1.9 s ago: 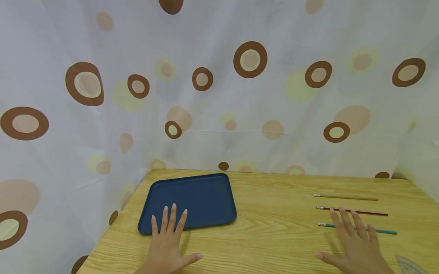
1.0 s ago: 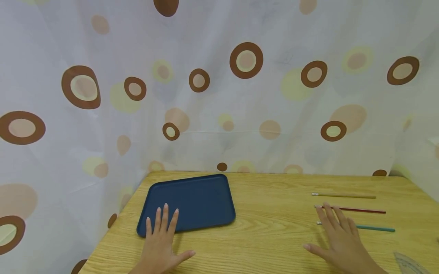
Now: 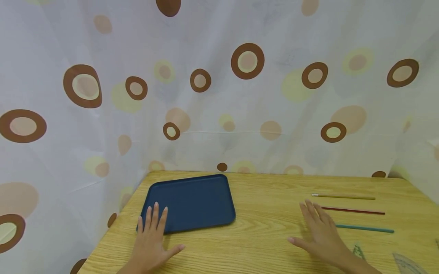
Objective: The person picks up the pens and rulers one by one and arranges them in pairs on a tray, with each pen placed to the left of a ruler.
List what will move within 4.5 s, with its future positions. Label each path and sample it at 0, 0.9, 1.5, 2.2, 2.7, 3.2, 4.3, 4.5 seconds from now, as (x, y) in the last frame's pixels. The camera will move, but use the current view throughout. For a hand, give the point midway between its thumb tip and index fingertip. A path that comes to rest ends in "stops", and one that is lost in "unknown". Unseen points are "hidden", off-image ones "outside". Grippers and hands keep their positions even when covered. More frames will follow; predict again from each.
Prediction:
left hand: (183, 221) (174, 219) (170, 218) (166, 219) (162, 218) (160, 220) unknown
right hand: (297, 214) (283, 210) (268, 210) (252, 210) (244, 208) (237, 208) (231, 208) (231, 208)

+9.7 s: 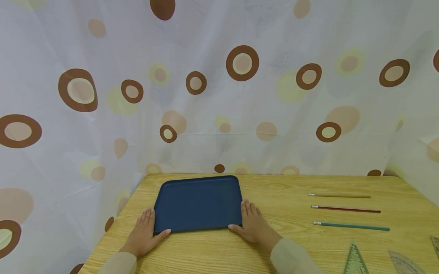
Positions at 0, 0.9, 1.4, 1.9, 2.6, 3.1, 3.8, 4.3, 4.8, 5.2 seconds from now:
dark blue tray: hidden hidden (204, 203) (207, 204) (208, 203) (211, 204) (214, 204) (217, 204) stops

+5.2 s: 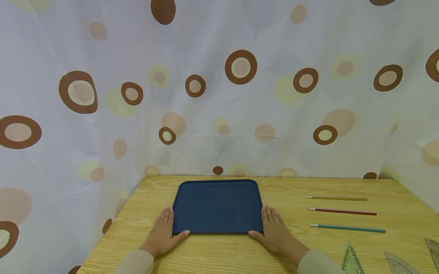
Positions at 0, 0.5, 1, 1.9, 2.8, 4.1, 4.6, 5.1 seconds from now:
dark blue tray: (217, 207) (218, 207) (220, 207) (222, 208) hidden (227, 209) stops

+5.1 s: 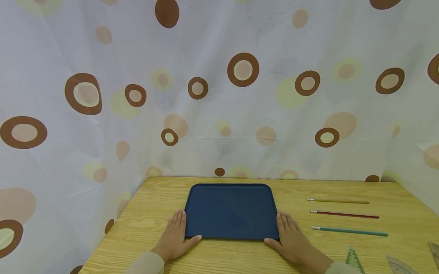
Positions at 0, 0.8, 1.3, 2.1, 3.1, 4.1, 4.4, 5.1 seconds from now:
dark blue tray: (232, 212) (235, 212) (236, 212) (237, 212) (244, 213) (247, 215) (249, 215) (251, 219)

